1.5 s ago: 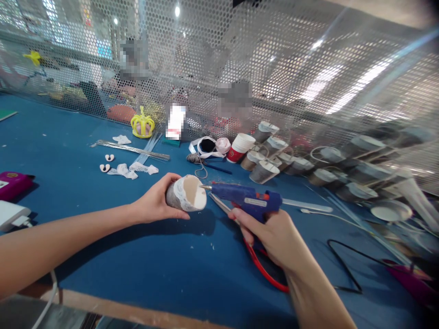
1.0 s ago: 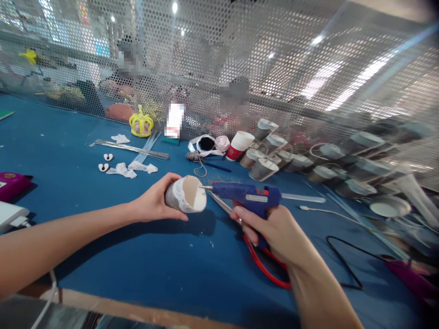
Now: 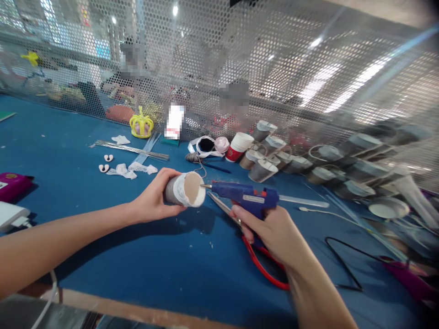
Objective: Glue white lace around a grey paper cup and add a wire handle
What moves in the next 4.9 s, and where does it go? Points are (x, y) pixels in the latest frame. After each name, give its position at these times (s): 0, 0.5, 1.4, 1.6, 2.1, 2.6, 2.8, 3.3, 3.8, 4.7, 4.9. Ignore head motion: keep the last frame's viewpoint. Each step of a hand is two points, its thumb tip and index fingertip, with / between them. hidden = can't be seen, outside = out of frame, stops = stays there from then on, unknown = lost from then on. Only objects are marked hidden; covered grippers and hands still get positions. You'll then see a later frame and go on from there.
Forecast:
grey paper cup with white lace: (185, 190) (183, 191) (181, 187) (182, 189) (182, 184) (180, 183) (179, 183) (180, 184) (181, 187) (187, 193) (188, 201)
blue hot glue gun: (246, 196) (244, 196) (234, 203) (245, 196) (237, 200) (238, 199) (233, 203) (241, 198) (235, 201) (248, 196) (250, 196)
left hand: (183, 206)/(184, 177) (184, 206)/(178, 176) (177, 198)/(178, 170) (183, 206)/(176, 173) (176, 198)/(181, 169) (183, 201)/(172, 169) (184, 201)/(176, 168) (179, 198)/(178, 168) (181, 201)/(181, 170) (182, 211)/(188, 179) (183, 221)/(192, 195)
right hand: (231, 205)/(232, 218) (230, 205)/(231, 218) (225, 212)/(225, 227) (229, 205)/(228, 219) (223, 209)/(225, 224) (224, 209)/(224, 222) (222, 212)/(223, 228) (230, 209)/(226, 223) (225, 209)/(225, 224) (232, 204)/(229, 214) (234, 206)/(232, 216)

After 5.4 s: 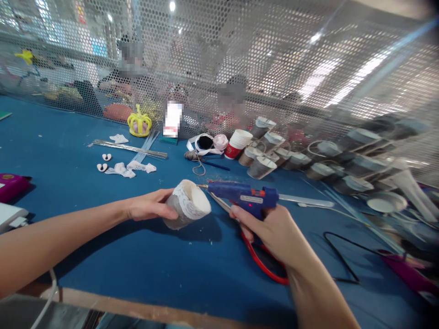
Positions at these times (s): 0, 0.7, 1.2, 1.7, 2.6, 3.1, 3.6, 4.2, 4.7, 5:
grey paper cup with white lace: (187, 204) (187, 205) (186, 203) (184, 202) (177, 207) (180, 201) (184, 193) (185, 195) (186, 202) (183, 192)
blue hot glue gun: (244, 196) (242, 199) (243, 199) (248, 200) (245, 201) (242, 203) (252, 197) (248, 201) (232, 200) (237, 205)
left hand: (178, 218)/(198, 200) (180, 216)/(198, 201) (178, 214)/(195, 204) (176, 210)/(197, 200) (171, 194)/(190, 205) (174, 200)/(191, 190) (182, 218)/(188, 182) (184, 220)/(184, 180) (186, 220)/(190, 181) (182, 209)/(186, 174)
right hand: (229, 205)/(234, 219) (227, 206)/(242, 229) (228, 207)/(243, 226) (230, 209)/(244, 228) (232, 213)/(240, 229) (231, 215)/(239, 229) (236, 207)/(241, 222) (229, 211)/(247, 234) (219, 211)/(236, 235) (224, 215)/(242, 239)

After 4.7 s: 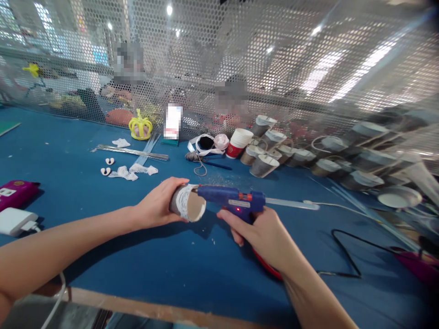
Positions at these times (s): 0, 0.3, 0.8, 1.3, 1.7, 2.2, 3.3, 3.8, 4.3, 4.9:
grey paper cup with white lace: (187, 203) (184, 193) (183, 188) (180, 183) (180, 186) (186, 193) (186, 201) (182, 221) (180, 218) (182, 201)
blue hot glue gun: (232, 199) (237, 204) (248, 194) (241, 197) (238, 200) (251, 195) (248, 201) (244, 203) stops
left hand: (188, 220)/(190, 182) (183, 209)/(186, 175) (178, 202)/(182, 171) (177, 197)/(177, 168) (178, 197)/(178, 170) (186, 216)/(187, 180) (181, 223)/(193, 200) (173, 218)/(196, 222) (174, 212)/(195, 218) (177, 209)/(190, 189)
right hand: (219, 210)/(238, 233) (224, 214)/(243, 238) (232, 202)/(234, 217) (228, 208)/(230, 221) (226, 209)/(238, 233) (233, 203)/(235, 218) (233, 211)/(246, 233) (231, 216)/(238, 226) (231, 217)/(240, 229) (231, 214)/(241, 230)

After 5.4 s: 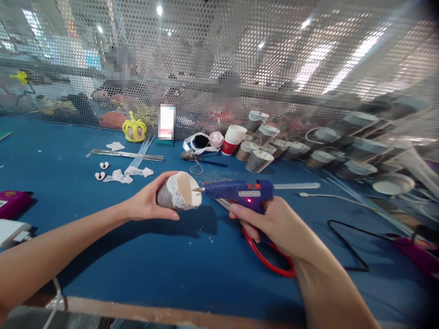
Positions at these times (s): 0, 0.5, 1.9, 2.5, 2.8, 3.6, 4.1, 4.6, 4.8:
grey paper cup with white lace: (179, 192) (180, 188) (174, 188) (178, 184) (172, 180) (170, 178) (169, 175) (172, 173) (178, 170)
blue hot glue gun: (241, 193) (240, 192) (228, 202) (232, 194) (243, 182) (249, 174) (253, 181) stops
scissors with red and yellow handles: (243, 225) (243, 225) (243, 225) (243, 225) (243, 225) (243, 225) (245, 217) (268, 217) (268, 218)
left hand: (178, 217)/(182, 176) (179, 207)/(178, 176) (174, 197)/(168, 172) (172, 199)/(174, 169) (174, 196)/(167, 171) (176, 194)/(166, 173) (174, 190)/(165, 171) (178, 190)/(170, 171) (182, 185)/(175, 168)
right hand: (228, 204)/(234, 220) (227, 203)/(245, 222) (218, 211)/(244, 240) (220, 206)/(233, 227) (228, 197)/(232, 205) (249, 178)/(254, 186) (222, 205)/(226, 203) (249, 205)/(245, 201) (253, 207)/(247, 202)

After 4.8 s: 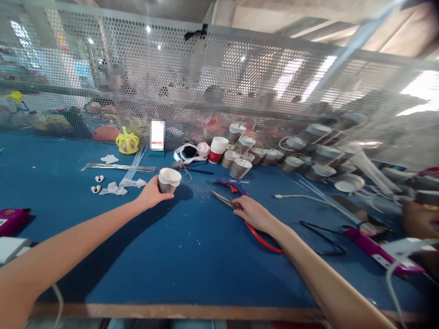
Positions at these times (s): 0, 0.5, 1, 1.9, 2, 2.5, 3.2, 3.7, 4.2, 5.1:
grey paper cup with white lace: (169, 181) (168, 183) (168, 183) (168, 180) (168, 180) (180, 187) (203, 197) (181, 191) (182, 191) (173, 187)
left hand: (173, 195)/(166, 179) (172, 221)/(160, 197) (210, 257)/(194, 216) (168, 200)/(156, 199) (167, 195)/(156, 194) (178, 197)/(173, 194) (241, 285)/(236, 254) (194, 208)/(182, 185) (191, 208)/(179, 183) (179, 201)/(171, 182)
right hand: (235, 210)/(231, 207) (222, 213)/(220, 208) (251, 209)/(245, 205) unknown

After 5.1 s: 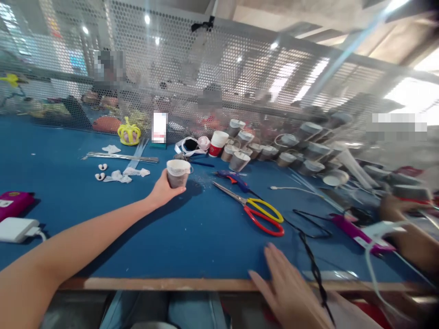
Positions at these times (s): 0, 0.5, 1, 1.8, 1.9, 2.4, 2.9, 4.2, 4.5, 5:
grey paper cup with white lace: (178, 175) (182, 176) (185, 178) (188, 182) (187, 183) (194, 189) (192, 188) (192, 184) stops
left hand: (184, 188)/(175, 171) (186, 192)/(177, 174) (187, 194)/(181, 174) (191, 193)/(187, 173) (190, 194)/(186, 175) (195, 206)/(194, 179) (194, 205)/(194, 180) (138, 159)/(141, 160) (146, 160)/(147, 162) (147, 161)/(148, 162)
right hand: (260, 270)/(263, 248) (160, 300)/(154, 248) (252, 258)/(247, 241) (182, 194)/(189, 178) (183, 197)/(188, 177) (195, 175)/(193, 177) (195, 175)/(190, 174) (188, 192)/(197, 165) (194, 183)/(206, 159) (195, 181)/(206, 161)

